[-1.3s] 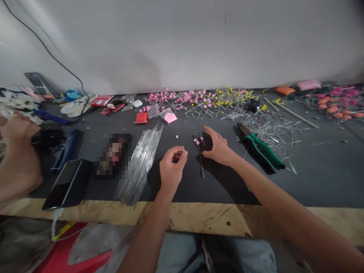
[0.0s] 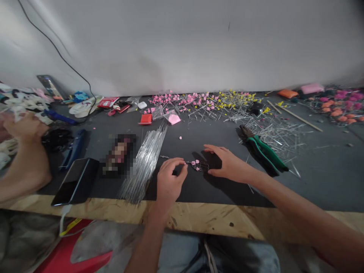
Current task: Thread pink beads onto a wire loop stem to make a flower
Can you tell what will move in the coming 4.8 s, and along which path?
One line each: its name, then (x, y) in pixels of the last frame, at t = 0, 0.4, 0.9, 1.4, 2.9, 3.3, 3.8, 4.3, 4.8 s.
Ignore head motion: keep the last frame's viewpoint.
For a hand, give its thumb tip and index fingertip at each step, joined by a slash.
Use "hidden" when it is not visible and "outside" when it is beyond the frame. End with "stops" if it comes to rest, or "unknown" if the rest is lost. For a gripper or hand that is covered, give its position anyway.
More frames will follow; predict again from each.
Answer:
wire loop stem with pink beads: (185, 162) (187, 162) (190, 161) (190, 161) (191, 161) (191, 161) (191, 160) (187, 160) (191, 154)
small pink bead: (187, 164) (190, 164) (193, 164) (193, 164) (193, 163) (193, 163) (193, 163) (195, 159) (192, 147)
left hand: (184, 165)/(185, 164) (189, 167)/(190, 165) (192, 166)/(192, 166) (192, 166)/(192, 166) (192, 164)/(192, 163) (192, 165)/(192, 163) (192, 165)/(191, 161) (178, 161)/(181, 160) (187, 162)/(188, 152)
right hand: (211, 171)/(204, 147) (206, 176)/(199, 154) stops

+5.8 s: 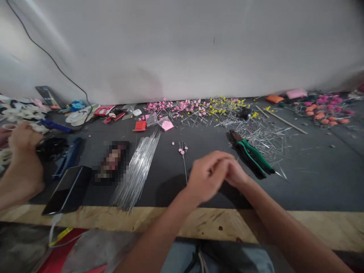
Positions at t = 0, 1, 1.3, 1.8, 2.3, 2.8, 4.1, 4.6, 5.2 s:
pink clay piece: (173, 143) (171, 136) (176, 137) (188, 140) (202, 153) (203, 153) (180, 141) (175, 139) (176, 138)
left hand: (222, 163)/(230, 160) (170, 136)/(169, 135) (174, 135)/(175, 135) (187, 142)/(188, 139) (202, 155)/(205, 151) (202, 155)/(206, 152) (180, 141)/(180, 140) (175, 138)/(176, 138) (174, 138)/(176, 137)

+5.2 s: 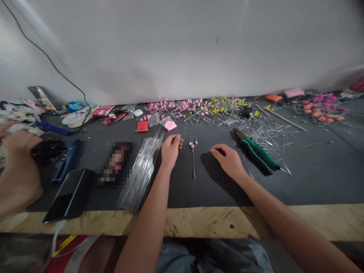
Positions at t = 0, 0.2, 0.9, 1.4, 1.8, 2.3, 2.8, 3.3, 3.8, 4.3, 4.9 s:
pink clay piece: (180, 137) (177, 136) (177, 135) (176, 139) (179, 144) (177, 146) (176, 149) (176, 146) (176, 143) (176, 152) (177, 149)
tiny pink clay ball: (212, 149) (213, 146) (209, 143) (209, 146) (210, 143) (207, 133) stops
left hand: (179, 137)/(181, 136) (177, 137)/(179, 136) (177, 135)/(178, 134) (176, 140)/(177, 138) (178, 146)/(181, 143) (188, 161)/(182, 148) (187, 160)/(178, 148) (187, 154)/(178, 144) (184, 149)/(175, 141) (185, 168)/(175, 155) (184, 159)/(174, 148)
right hand: (213, 151)/(211, 151) (215, 149)/(213, 148) (211, 147)/(209, 146) (210, 149)/(208, 147) (211, 145)/(208, 144) (213, 140)/(210, 132) (217, 145)/(213, 141) stops

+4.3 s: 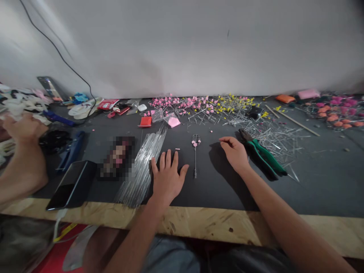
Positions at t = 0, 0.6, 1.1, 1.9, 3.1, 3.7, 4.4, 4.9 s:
pink clay piece: (177, 149) (179, 146) (178, 154) (177, 157) (183, 142) (181, 143) (180, 142) (183, 142)
left hand: (186, 166)/(177, 153) (186, 156)/(177, 145) (187, 167)/(176, 153) (185, 172)/(176, 158) (183, 146)/(183, 144) (181, 147)/(181, 141) (182, 146)/(181, 141) (182, 145)/(184, 143)

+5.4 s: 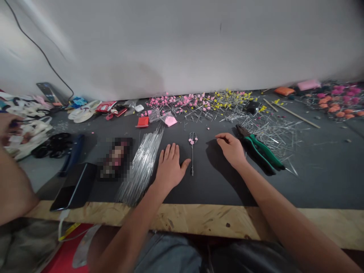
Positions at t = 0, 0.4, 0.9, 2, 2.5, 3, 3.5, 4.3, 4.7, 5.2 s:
pink clay piece: hidden hidden hidden (176, 144) (174, 151) hidden hidden (175, 151) stops
left hand: (188, 159)/(179, 145) (190, 148)/(180, 137) (189, 153)/(178, 140) (185, 150)/(173, 139) (184, 165)/(173, 151) (186, 163)/(177, 149) (186, 163)/(176, 148) (186, 163)/(173, 149) (185, 163)/(171, 149) (185, 163)/(169, 149)

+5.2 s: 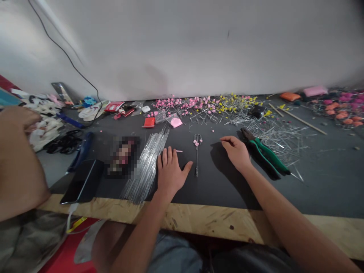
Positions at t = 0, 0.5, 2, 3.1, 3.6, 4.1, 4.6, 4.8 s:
pink clay piece: (179, 151) (180, 151) (176, 151) hidden (174, 150) (173, 150) (177, 148) (191, 146)
left hand: (190, 163)/(174, 149) (190, 163)/(177, 149) (188, 163)/(179, 149) (187, 162)/(176, 150) (183, 158)/(172, 150) (173, 151)/(173, 151) (177, 149)/(178, 148) (190, 147)/(191, 145)

